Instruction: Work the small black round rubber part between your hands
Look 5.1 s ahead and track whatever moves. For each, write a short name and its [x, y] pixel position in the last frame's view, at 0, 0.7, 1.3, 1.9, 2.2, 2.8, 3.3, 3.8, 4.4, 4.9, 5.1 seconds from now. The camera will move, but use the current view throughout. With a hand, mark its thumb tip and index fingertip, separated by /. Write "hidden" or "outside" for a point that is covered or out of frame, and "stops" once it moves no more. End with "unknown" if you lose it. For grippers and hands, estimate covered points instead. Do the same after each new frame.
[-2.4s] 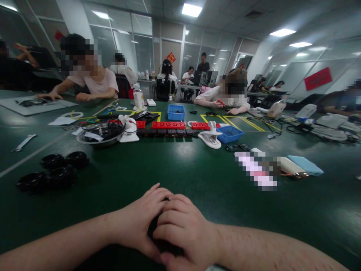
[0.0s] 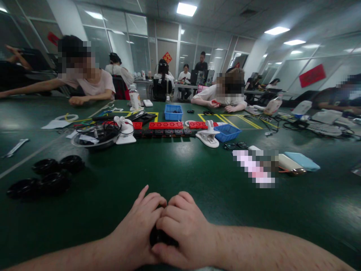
small black round rubber part: [164, 236] [164, 239] [161, 239] [163, 233] [162, 237] [163, 237] [165, 245] [164, 238] stops
left hand: [163, 250]/[169, 222] [167, 256]/[170, 216] [160, 259]/[177, 221] [161, 251]/[171, 223] [158, 256]/[176, 225] [162, 253]/[171, 225] [161, 269]/[182, 219] [162, 251]/[172, 222] [167, 251]/[172, 221] [162, 250]/[173, 224] [160, 252]/[173, 220]
right hand: [152, 250]/[162, 234] outside/[153, 226] [157, 270]/[152, 262] [152, 251]/[157, 234] [162, 257]/[154, 256] [156, 250]/[154, 238] [154, 263]/[146, 246] [155, 249]/[157, 237] [152, 268]/[154, 230] [158, 254]/[155, 242] [162, 254]/[154, 249]

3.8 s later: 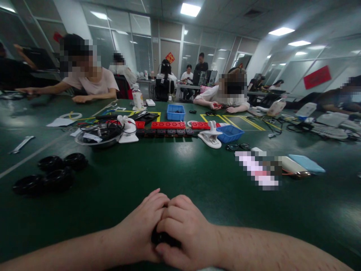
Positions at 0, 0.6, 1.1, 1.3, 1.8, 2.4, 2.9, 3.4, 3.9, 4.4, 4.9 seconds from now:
left hand: [163, 251]/[174, 222] [169, 251]/[174, 221] [163, 250]/[174, 223] [162, 252]/[175, 220] [169, 249]/[173, 217] [161, 247]/[178, 225] [169, 249]/[172, 223] [161, 261]/[183, 220] [162, 249]/[173, 225] [161, 252]/[180, 222] [166, 246]/[172, 223]
right hand: [158, 248]/[159, 237] [155, 267]/[156, 229] [161, 253]/[157, 241] [165, 253]/[157, 248] outside/[157, 223] [166, 253]/[157, 247] [155, 252]/[161, 230] [162, 265]/[154, 253] [153, 254]/[161, 233] [162, 264]/[154, 253] [151, 250]/[164, 227]

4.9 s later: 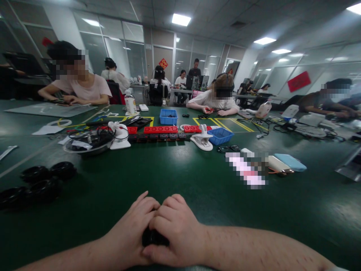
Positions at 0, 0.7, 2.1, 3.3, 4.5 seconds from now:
small black round rubber part: [155, 237] [156, 242] [156, 242] [155, 239] [155, 245]
left hand: [156, 252]/[163, 228] [158, 259]/[166, 225] [154, 265]/[171, 221] [150, 249]/[159, 230] [153, 261]/[162, 238]
right hand: [139, 256]/[153, 232] outside/[151, 231] [145, 265]/[144, 233] [141, 258]/[151, 232] [144, 264]/[149, 252]

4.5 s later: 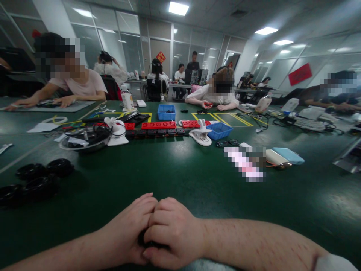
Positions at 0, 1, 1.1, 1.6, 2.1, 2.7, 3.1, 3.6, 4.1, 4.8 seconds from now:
small black round rubber part: [153, 238] [152, 234] [152, 234] [155, 237] [153, 235] [154, 233] stops
left hand: [152, 252]/[161, 231] [151, 253]/[167, 225] [152, 252]/[171, 218] [156, 251]/[168, 219] [149, 249]/[170, 214] [155, 244]/[164, 219] [149, 248]/[170, 216] [155, 254]/[156, 218] [155, 242]/[165, 226] [158, 247]/[163, 220]
right hand: [142, 256]/[147, 244] [148, 258]/[146, 252] [150, 259]/[144, 256] [137, 264]/[149, 230] [152, 252]/[143, 248] [137, 255]/[151, 226] [153, 252]/[142, 251] [140, 255]/[148, 222] [147, 254]/[141, 247] [137, 253]/[149, 227]

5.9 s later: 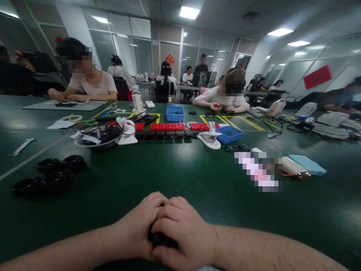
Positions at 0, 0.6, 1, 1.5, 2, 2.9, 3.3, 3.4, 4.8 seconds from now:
left hand: [160, 258]/[171, 226] [160, 269]/[176, 213] [162, 248]/[170, 223] [155, 252]/[176, 224] [158, 245]/[166, 225] [163, 250]/[167, 220] [156, 248]/[168, 231] [154, 255]/[171, 232] [168, 264]/[172, 220]
right hand: [153, 255]/[153, 238] [156, 260]/[153, 221] [150, 250]/[157, 229] [162, 259]/[152, 255] [153, 246]/[161, 231] [149, 253]/[160, 231] [157, 252]/[154, 246] [159, 258]/[148, 254] [149, 269]/[155, 227]

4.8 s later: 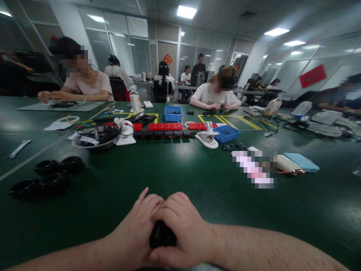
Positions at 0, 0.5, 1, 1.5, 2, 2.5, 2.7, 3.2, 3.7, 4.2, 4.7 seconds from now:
left hand: [167, 260]/[171, 218] [157, 252]/[172, 229] [163, 242]/[168, 220] [160, 255]/[176, 214] [163, 246]/[164, 223] [158, 260]/[175, 217] [164, 259]/[166, 219] [157, 250]/[166, 232] [160, 264]/[174, 219] [155, 250]/[176, 223] [160, 258]/[173, 220]
right hand: [148, 264]/[153, 224] [161, 254]/[152, 251] [146, 257]/[154, 225] [155, 258]/[146, 239] [152, 238]/[160, 225] [154, 262]/[147, 233] [153, 260]/[158, 221] [160, 252]/[154, 246] [145, 265]/[157, 229] [163, 259]/[154, 257] [150, 253]/[157, 231]

